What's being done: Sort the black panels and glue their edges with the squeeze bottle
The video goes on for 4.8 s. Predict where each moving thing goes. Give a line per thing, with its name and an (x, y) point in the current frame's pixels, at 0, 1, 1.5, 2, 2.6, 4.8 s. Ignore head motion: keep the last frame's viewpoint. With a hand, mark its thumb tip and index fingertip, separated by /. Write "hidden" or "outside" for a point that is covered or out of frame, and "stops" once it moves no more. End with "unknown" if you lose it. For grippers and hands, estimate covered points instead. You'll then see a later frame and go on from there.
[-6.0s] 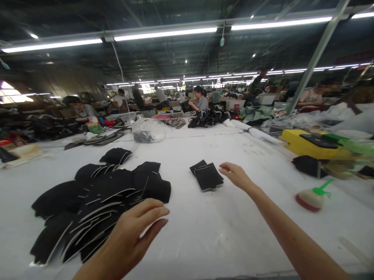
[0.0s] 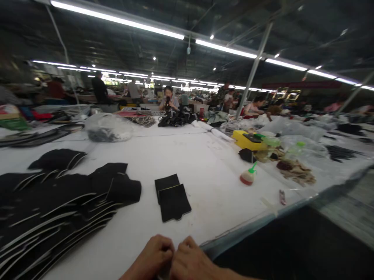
left hand: (174, 251)/(173, 263) (159, 270)/(166, 271) (163, 269)/(169, 271) (168, 266)/(174, 271) (172, 256)/(173, 269) unknown
right hand: (165, 277)/(172, 272) (169, 260)/(174, 263) (168, 261)/(173, 265) (176, 268)/(176, 266) (179, 258)/(179, 259) unknown

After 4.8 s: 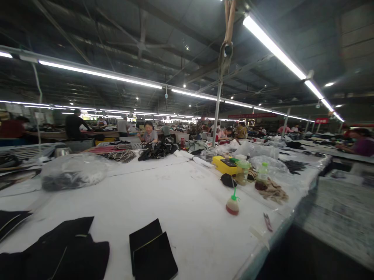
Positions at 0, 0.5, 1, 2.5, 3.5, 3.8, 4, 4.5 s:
black panel with white edge: hidden hidden outside (80, 278) stops
black panel with white edge: (154, 259) (154, 259) (154, 262) outside outside outside outside outside

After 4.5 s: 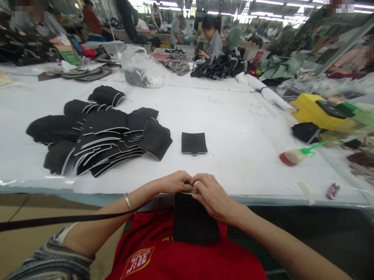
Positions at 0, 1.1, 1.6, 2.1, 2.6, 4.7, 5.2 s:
black panel with white edge: (195, 219) (192, 218) (194, 220) (194, 221) (195, 221) (196, 198) (182, 181)
left hand: (192, 187)/(187, 192) (179, 200)/(184, 204) (190, 199)/(193, 205) (188, 199)/(195, 202) (194, 198)/(194, 204) (189, 191)/(188, 195) (174, 163)/(175, 166)
right hand: (194, 197)/(196, 199) (193, 196)/(194, 198) (195, 198)/(195, 193) (197, 201)/(199, 202) (198, 200)/(201, 202) (206, 195)/(210, 200) (198, 158)/(200, 167)

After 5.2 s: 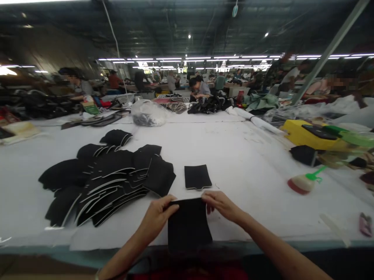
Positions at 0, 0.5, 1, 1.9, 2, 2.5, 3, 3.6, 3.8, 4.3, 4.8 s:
black panel with white edge: (189, 224) (146, 168) stops
black panel with white edge: (198, 177) (199, 178) (199, 219) (201, 258) (201, 258) (198, 262) (202, 269) (202, 272) (203, 272) (204, 273) (206, 273)
left hand: (179, 203)/(180, 206) (146, 180)/(152, 174) (185, 193)/(186, 199) (192, 225)/(190, 229) (194, 225)/(189, 230) (193, 230)/(188, 234) (196, 228)/(193, 241) (188, 242)/(192, 247) (189, 242)/(196, 245) (198, 242)/(204, 246) (198, 243)/(209, 242)
right hand: (203, 195)/(206, 204) (204, 173)/(207, 169) (204, 201)/(209, 202) (195, 232)/(193, 225) (195, 234)/(195, 227) (196, 236)/(197, 235) (203, 239)/(204, 245) (201, 237)/(202, 242) (202, 237)/(203, 242) (210, 244)/(212, 240) (213, 242)/(217, 242)

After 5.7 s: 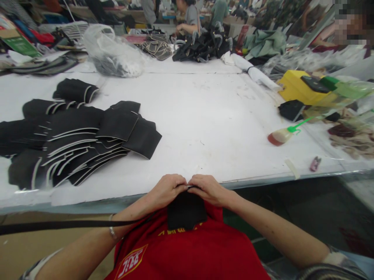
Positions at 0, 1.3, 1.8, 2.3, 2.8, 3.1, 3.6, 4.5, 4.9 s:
black panel with white edge: (143, 138) (143, 138) (143, 138) (143, 138) (144, 140) (144, 140) (181, 149) (212, 142) (198, 137)
black panel with white edge: (117, 124) (117, 124) (117, 124) (117, 124) (117, 124) (117, 124) (117, 124) (116, 113) (148, 131)
black panel with white edge: (186, 210) hidden hidden (174, 184) (185, 152) (169, 150) (180, 154) (205, 148) (193, 143)

